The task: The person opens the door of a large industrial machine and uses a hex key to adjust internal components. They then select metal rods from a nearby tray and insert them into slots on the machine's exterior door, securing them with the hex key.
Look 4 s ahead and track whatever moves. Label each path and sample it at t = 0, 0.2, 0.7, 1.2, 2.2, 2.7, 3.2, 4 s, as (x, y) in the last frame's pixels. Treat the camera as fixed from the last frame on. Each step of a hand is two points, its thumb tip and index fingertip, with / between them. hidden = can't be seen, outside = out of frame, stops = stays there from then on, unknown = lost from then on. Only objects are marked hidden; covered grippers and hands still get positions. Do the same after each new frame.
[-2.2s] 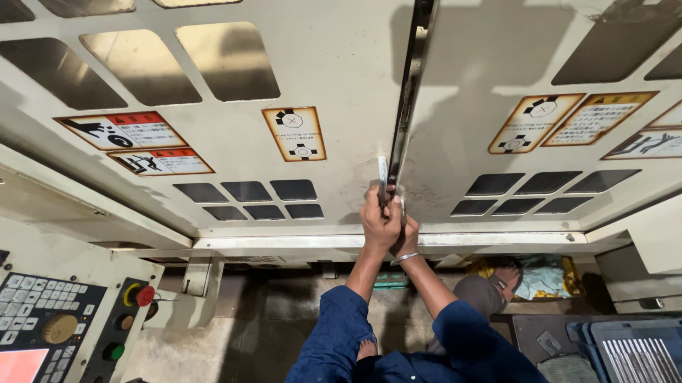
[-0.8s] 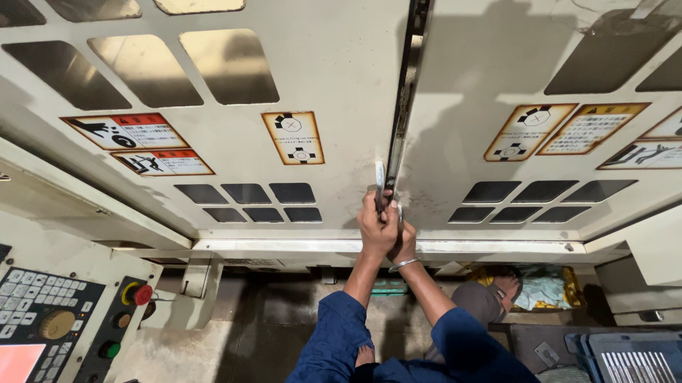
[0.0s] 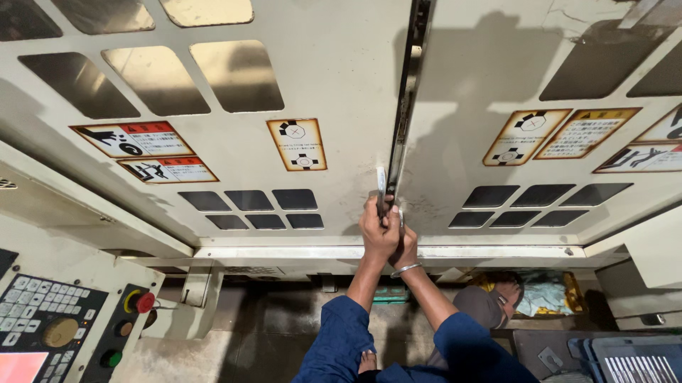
right hand: (381, 227)/(385, 216) (381, 228)/(384, 216) (380, 229)/(384, 217) (381, 228)/(385, 217) (381, 235)/(383, 221) (375, 235)/(379, 225) (374, 235)/(377, 226) (419, 301)/(422, 300)

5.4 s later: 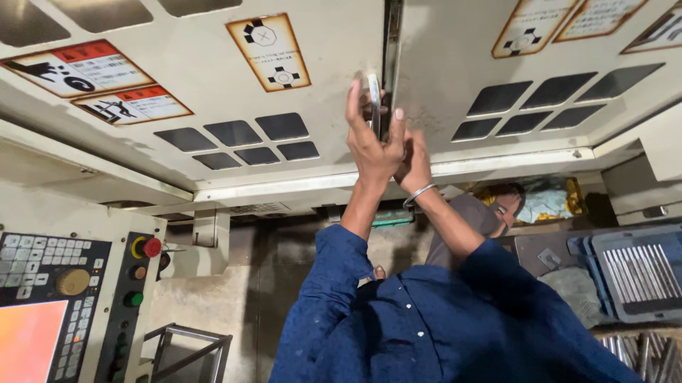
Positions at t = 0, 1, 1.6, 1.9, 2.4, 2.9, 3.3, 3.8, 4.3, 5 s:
left hand: (398, 111)/(363, 83) (393, 100)/(389, 89) (390, 100)/(390, 89) (389, 100)/(389, 89) (389, 100)/(388, 88) (388, 97)/(388, 85) stops
right hand: (382, 150)/(387, 139) (376, 151)/(381, 147) (380, 153)/(385, 151) (380, 153)/(386, 154) (380, 151)/(386, 151) (379, 149)/(386, 150) stops

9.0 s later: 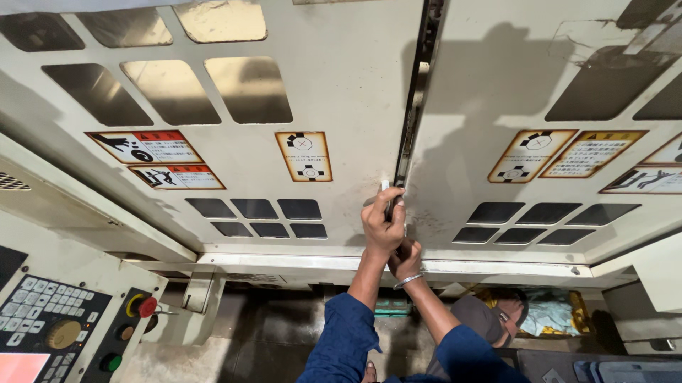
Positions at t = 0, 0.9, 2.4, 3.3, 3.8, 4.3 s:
left hand: (399, 200)/(401, 190) (398, 201)/(399, 189) (399, 200)/(400, 190) (408, 206)/(409, 192) (407, 209)/(408, 196) (375, 204)/(379, 190)
right hand: (386, 245)/(392, 245) (384, 244)/(391, 243) (385, 244)/(392, 244) (392, 240)/(400, 238) (394, 255)/(400, 245) (449, 344)/(456, 338)

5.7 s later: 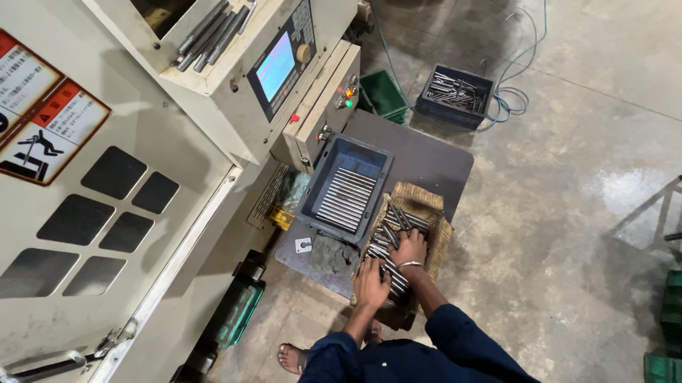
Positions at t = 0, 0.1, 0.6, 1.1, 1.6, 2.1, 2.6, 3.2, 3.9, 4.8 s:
steel rod: hidden hidden hidden hidden (407, 226) (392, 228) (380, 271) (337, 300) (239, 366) outside
steel rod: hidden hidden hidden hidden hidden hidden hidden hidden (392, 236) (145, 381)
left hand: (387, 274)/(382, 265) (385, 275)/(380, 267) (384, 274)/(379, 268) (385, 272)/(380, 266) (384, 267)/(382, 264) (392, 275)/(386, 257) (385, 281)/(389, 272) (336, 293)/(325, 277) (244, 359)/(194, 368) outside
right hand: (389, 246)/(398, 234) (388, 246)/(397, 234) (388, 246)/(405, 227) (387, 236)/(396, 236) (397, 238)/(400, 242) (383, 242)/(384, 244) (391, 246)/(383, 246) (396, 269)/(396, 258) (383, 234)/(390, 222) (139, 372)/(124, 366)

